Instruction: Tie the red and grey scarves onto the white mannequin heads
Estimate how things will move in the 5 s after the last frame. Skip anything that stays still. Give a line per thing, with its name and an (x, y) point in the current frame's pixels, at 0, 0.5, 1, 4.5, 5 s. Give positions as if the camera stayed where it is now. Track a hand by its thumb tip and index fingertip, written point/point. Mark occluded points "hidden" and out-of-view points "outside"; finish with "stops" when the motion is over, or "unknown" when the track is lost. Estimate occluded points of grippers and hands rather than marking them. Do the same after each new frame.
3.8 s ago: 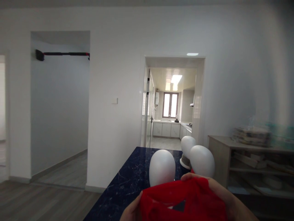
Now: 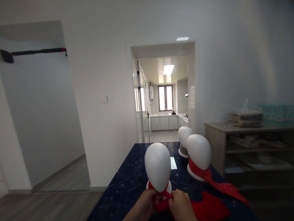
white mannequin head: (158, 167) (158, 167) (158, 167) (216, 178) (218, 176)
red scarf: (164, 200) (155, 202) (152, 203) (243, 202) (205, 191)

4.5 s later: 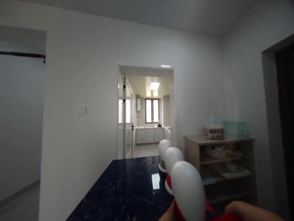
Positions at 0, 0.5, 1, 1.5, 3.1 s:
white mannequin head: (188, 192) (190, 188) (192, 183) stops
red scarf: (210, 213) (179, 208) (179, 208) hidden hidden
left hand: outside/(182, 195) (173, 209)/(175, 200) (131, 188)/(134, 178) (133, 212)/(138, 199) (144, 209)/(149, 195)

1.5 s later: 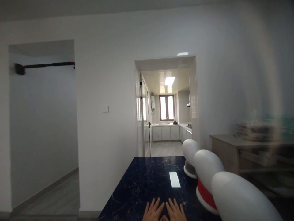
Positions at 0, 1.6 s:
left hand: (161, 218)/(165, 203) (176, 220)/(178, 204)

